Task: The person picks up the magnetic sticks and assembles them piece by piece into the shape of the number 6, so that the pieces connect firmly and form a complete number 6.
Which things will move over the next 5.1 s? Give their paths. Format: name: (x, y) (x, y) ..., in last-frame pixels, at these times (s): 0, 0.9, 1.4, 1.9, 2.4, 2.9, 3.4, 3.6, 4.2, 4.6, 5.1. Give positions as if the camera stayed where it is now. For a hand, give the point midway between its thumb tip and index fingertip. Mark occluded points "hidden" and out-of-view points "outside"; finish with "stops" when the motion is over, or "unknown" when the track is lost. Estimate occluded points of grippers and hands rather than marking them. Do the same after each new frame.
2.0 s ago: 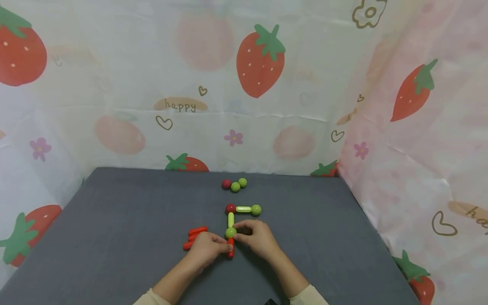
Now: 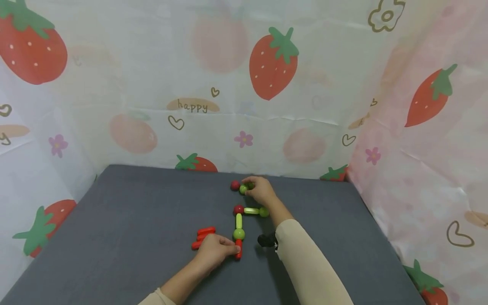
red magnetic stick: (239, 249) (239, 249) (239, 247) (242, 242) (244, 238) stops
green magnetic ball: (244, 189) (244, 191) (246, 205) (251, 234) (250, 252) (247, 253) stops
left hand: (238, 244) (237, 244) (238, 241) (240, 237) (242, 233) (242, 232) (242, 232) (242, 232) (237, 235) (221, 232) (202, 237)
right hand: (241, 186) (241, 187) (243, 200) (248, 226) (246, 243) stops

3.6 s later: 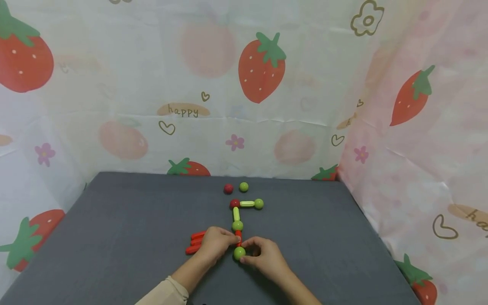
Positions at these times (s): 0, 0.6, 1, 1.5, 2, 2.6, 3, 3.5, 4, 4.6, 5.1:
red magnetic stick: (194, 249) (195, 249) (195, 249) (196, 248) (196, 249) (220, 268) (238, 273) (243, 276) stops
left hand: (236, 235) (231, 238) (214, 235) (196, 241) (195, 245) (217, 260) (232, 266) (237, 267) (233, 250) stops
right hand: (238, 246) (238, 247) (238, 247) (238, 247) (238, 248) (238, 247) (238, 247) (238, 247) (238, 247) (239, 246) (241, 268)

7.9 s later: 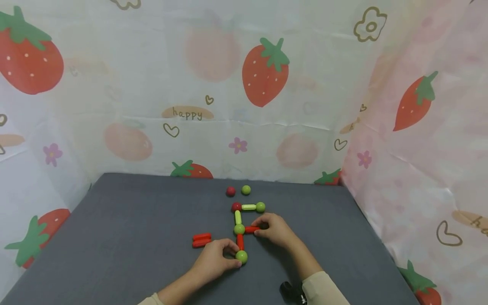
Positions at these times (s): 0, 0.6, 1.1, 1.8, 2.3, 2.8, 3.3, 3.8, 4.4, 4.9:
red magnetic stick: (202, 236) (202, 236) (202, 236) (202, 236) (202, 236) (201, 237) (201, 237) (202, 231) (227, 218) (250, 229)
right hand: (250, 223) (249, 224) (249, 224) (223, 201) (200, 216) (202, 229) (202, 230) (204, 225) (228, 215) (248, 226)

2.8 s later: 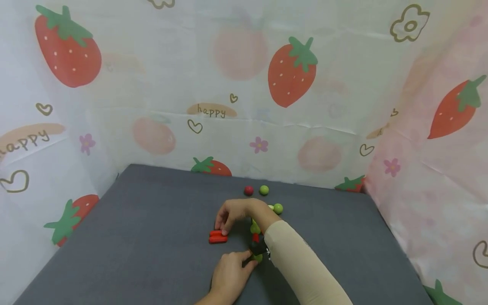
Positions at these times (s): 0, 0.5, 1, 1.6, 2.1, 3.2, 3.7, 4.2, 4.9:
red magnetic stick: (218, 233) (218, 233) (220, 228) (245, 217) (267, 230) (271, 257) stops
left hand: (254, 251) (254, 251) (254, 250) (255, 250) (255, 250) (255, 249) (256, 250) (256, 250) (262, 220)
right hand: (220, 226) (220, 226) (221, 221) (246, 213) (265, 227) (269, 250) stops

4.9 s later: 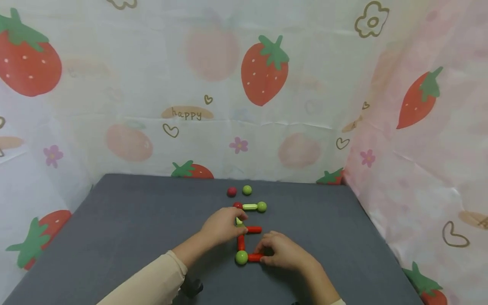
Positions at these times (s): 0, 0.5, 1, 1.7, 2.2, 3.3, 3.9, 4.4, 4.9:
green magnetic ball: (247, 190) (247, 190) (247, 190) (247, 190) (247, 190) (247, 190) (249, 188) (257, 196) (260, 210)
right hand: (253, 251) (254, 251) (255, 247) (251, 195) (250, 183) (244, 186) (246, 184) (253, 191) (256, 204)

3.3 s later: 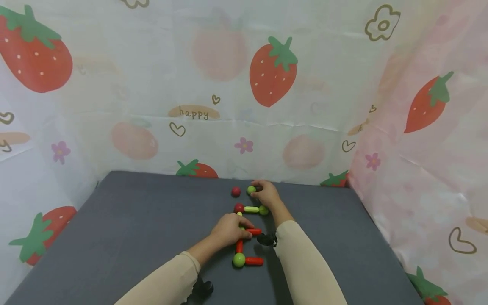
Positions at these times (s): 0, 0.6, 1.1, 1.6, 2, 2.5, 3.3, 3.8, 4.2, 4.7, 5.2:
green magnetic ball: (252, 191) (254, 188) (262, 196) (265, 210) (268, 223) (267, 231) stops
left hand: (251, 227) (250, 227) (251, 227) (251, 227) (251, 227) (251, 226) (250, 227) (243, 222) (219, 227) (209, 238) (212, 238)
right hand: (248, 186) (251, 184) (258, 192) (260, 205) (262, 217) (262, 224) stops

